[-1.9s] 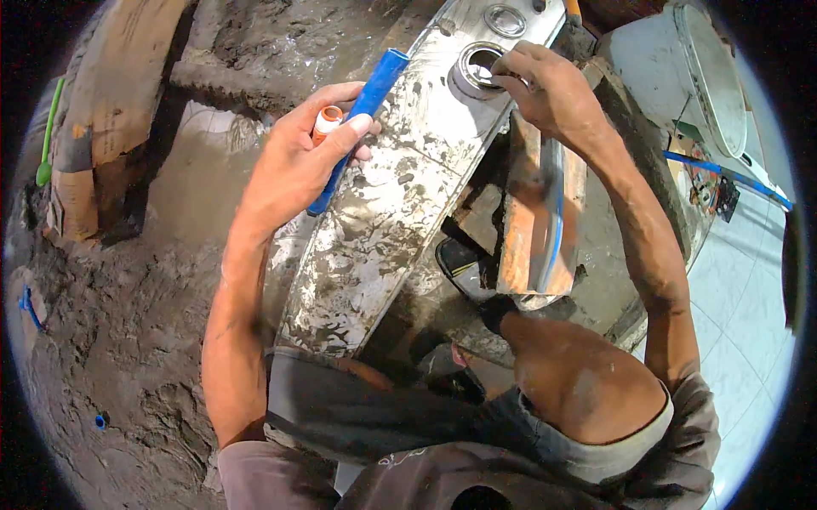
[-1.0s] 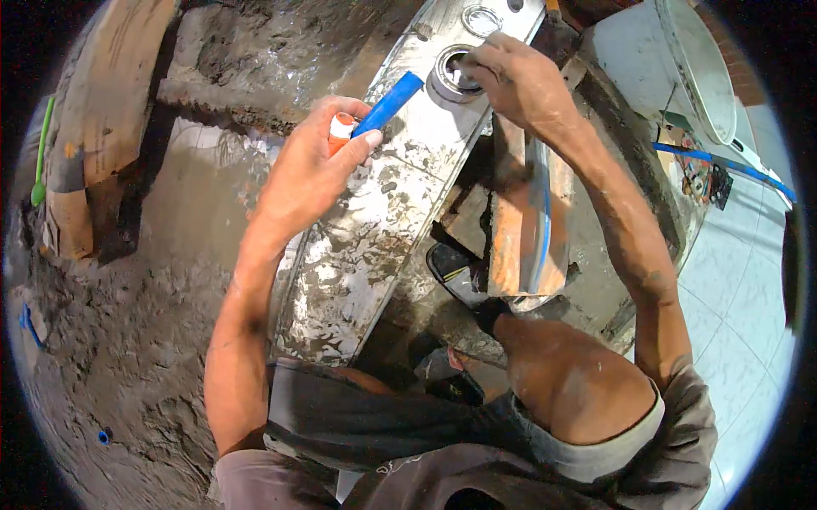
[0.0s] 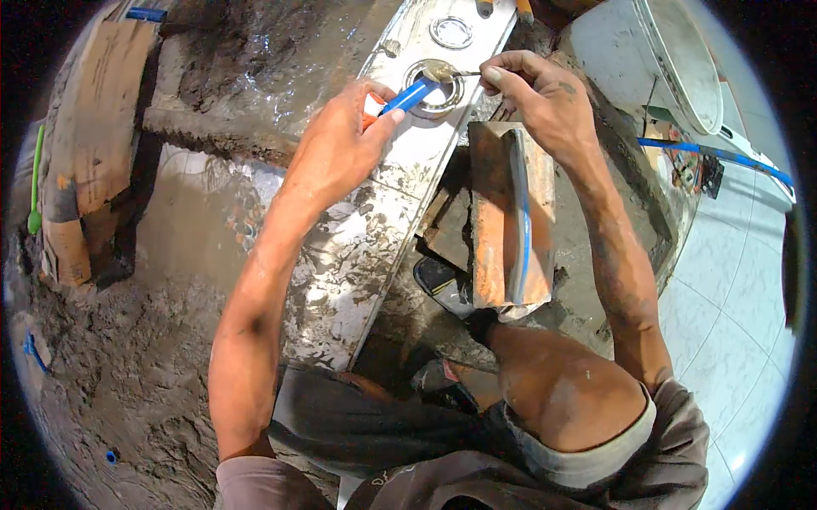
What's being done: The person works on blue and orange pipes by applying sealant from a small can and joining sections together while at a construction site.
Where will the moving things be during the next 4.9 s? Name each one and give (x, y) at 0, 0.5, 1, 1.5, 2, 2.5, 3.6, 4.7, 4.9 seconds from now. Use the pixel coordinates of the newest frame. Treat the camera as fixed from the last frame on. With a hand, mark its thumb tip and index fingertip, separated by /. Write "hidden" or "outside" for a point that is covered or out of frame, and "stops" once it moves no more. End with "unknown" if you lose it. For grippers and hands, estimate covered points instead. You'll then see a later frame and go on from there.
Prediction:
blue pipe with threaded adapter: (380, 115) (376, 114) (358, 97) (356, 127) (357, 122) (354, 127) (351, 117) (343, 89) (364, 92)
orange pipe fitting with white tape: (371, 111) (364, 110) (344, 95) (341, 93) (340, 77) (341, 81) hidden (329, 65) (340, 78)
small sealant applicator brush: (457, 73) (451, 67) (452, 67) (455, 53) (460, 51) (457, 55) (444, 58) (453, 58) (448, 44)
left hand: (399, 113)/(385, 100) (391, 115)/(380, 99) (374, 96)/(367, 83) (384, 88)/(381, 88) (379, 76)/(382, 93) (376, 82)/(378, 99) (359, 70)/(378, 83) (368, 72)/(357, 70) (369, 83)/(358, 78)
right hand: (496, 73)/(490, 71) (490, 75)/(485, 61) (486, 62)/(478, 59) (499, 53)/(489, 46) (492, 69)/(491, 58) (487, 74)/(485, 64) (480, 71)/(473, 61) (488, 60)/(479, 47) (487, 50)/(479, 38)

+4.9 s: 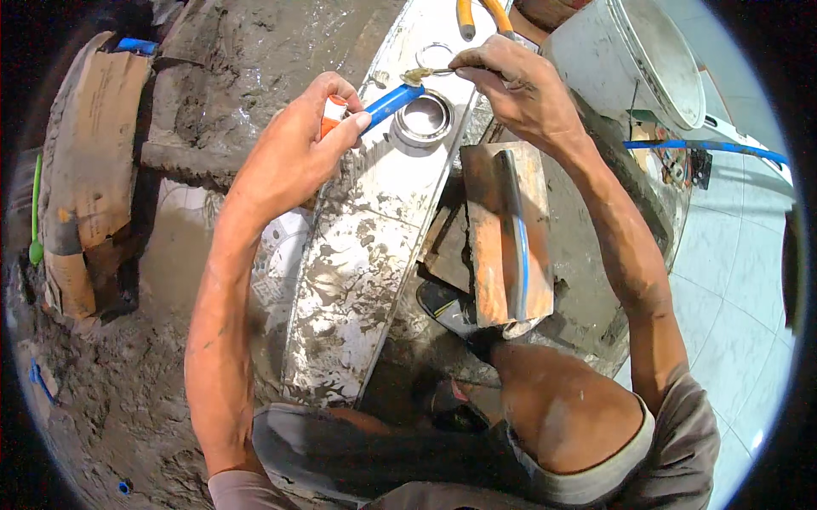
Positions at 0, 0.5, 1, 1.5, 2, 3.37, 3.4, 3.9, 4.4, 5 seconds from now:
blue pipe with threaded adapter: (357, 127) (318, 141) (287, 141) (298, 106) (271, 185) (211, 263) (212, 263) (263, 184) (323, 166) (341, 171)
orange pipe fitting with white tape: (333, 115) (294, 110) (273, 125) (254, 141) (168, 207) (128, 264) (129, 265) (157, 255) (320, 118) (348, 115)
small sealant applicator brush: (434, 73) (442, 103) (427, 121) stops
left hand: (361, 119)/(351, 113) (336, 107)/(335, 105) (263, 104)/(296, 104) (225, 117)/(271, 106) (139, 194)/(167, 176) (104, 269)/(125, 255) (104, 269)/(124, 258) (127, 255)/(160, 241) (265, 98)/(309, 117) (316, 93)/(344, 113)
right hand: (472, 76)/(463, 65) (471, 102)/(463, 92) (430, 121)/(431, 97) (331, 172)/(338, 154) (357, 223)/(343, 192) (293, 294)/(245, 256) (294, 294)/(245, 256) (308, 250)/(299, 182) (427, 147)/(435, 105) (453, 122)/(443, 113)

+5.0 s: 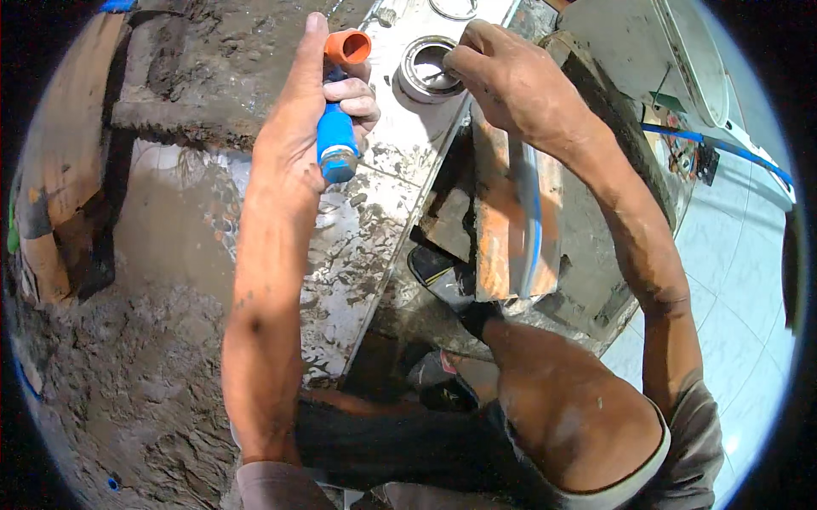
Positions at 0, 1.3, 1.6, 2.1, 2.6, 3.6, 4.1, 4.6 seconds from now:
blue pipe with threaded adapter: (333, 115) (366, 97) (360, 89) (368, 79) (363, 89) (362, 93) (370, 82) (370, 48)
orange pipe fitting with white tape: (347, 48) (407, 29) (415, 22) (421, 15) (416, 29) (420, 36) (435, 43) (435, 100)
small sealant applicator brush: (440, 71) (465, 42) (458, 39) (458, 32) (447, 49) (453, 44) (472, 50) (510, 18)
left hand: (309, 21)/(342, 47) outside/(394, 29) outside/(396, 12) outside/(404, 7) outside/(403, 11) outside/(415, 25) (434, 12)/(420, 30) (447, 77)/(431, 83)
right hand: (473, 69)/(462, 57) (514, 55)/(511, 47) (506, 53)/(502, 45) (496, 62)/(493, 39) (475, 70)/(476, 64) (487, 62)/(489, 61) (505, 52)/(486, 81) (547, 44)/(539, 51)

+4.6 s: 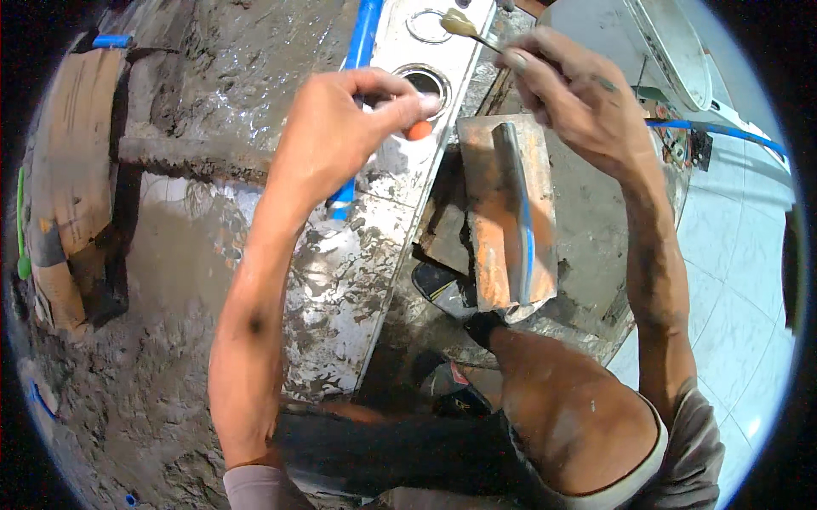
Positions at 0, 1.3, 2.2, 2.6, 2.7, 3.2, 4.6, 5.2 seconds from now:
blue pipe with threaded adapter: (351, 83) (344, 129) (332, 145) (320, 147) (323, 146) (348, 136) (325, 143) (320, 146)
orange pipe fitting with white tape: (416, 126) (373, 168) (346, 183) (336, 183) (339, 182) (361, 172) (349, 178) (395, 157)
small sealant applicator brush: (477, 37) (452, 52) (410, 79) (404, 84) (408, 82) (442, 57) (436, 72) (433, 86)
left hand: (423, 104)/(411, 109) (391, 183)/(376, 159) (357, 196)/(344, 176) (345, 199)/(333, 179) (346, 199)/(335, 178) (365, 190)/(358, 167) (365, 192)/(358, 169) (390, 140)/(381, 106)
right hand: (512, 58)/(509, 66) (491, 56)/(479, 39) (435, 86)/(430, 77) (437, 84)/(432, 75) (442, 88)/(439, 79) (481, 65)/(475, 50) (468, 69)/(470, 60) (419, 158)/(426, 108)

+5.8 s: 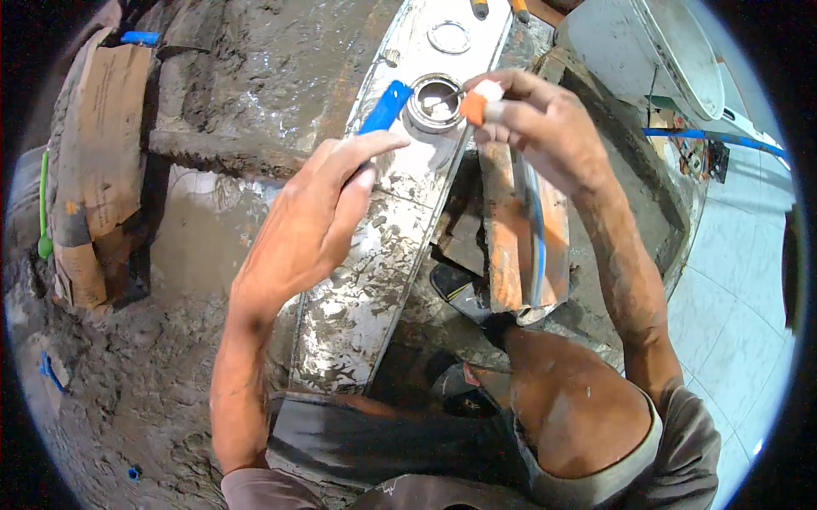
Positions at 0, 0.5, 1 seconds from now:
blue pipe with threaded adapter: (354, 150) (342, 222) (331, 239)
orange pipe fitting with white tape: (480, 102) (440, 145) (426, 163)
left hand: (368, 180)/(387, 146) (354, 228)/(351, 187) (352, 244)/(351, 208)
right hand: (483, 124)/(472, 95) (462, 152)/(436, 130) (446, 176)/(422, 149)

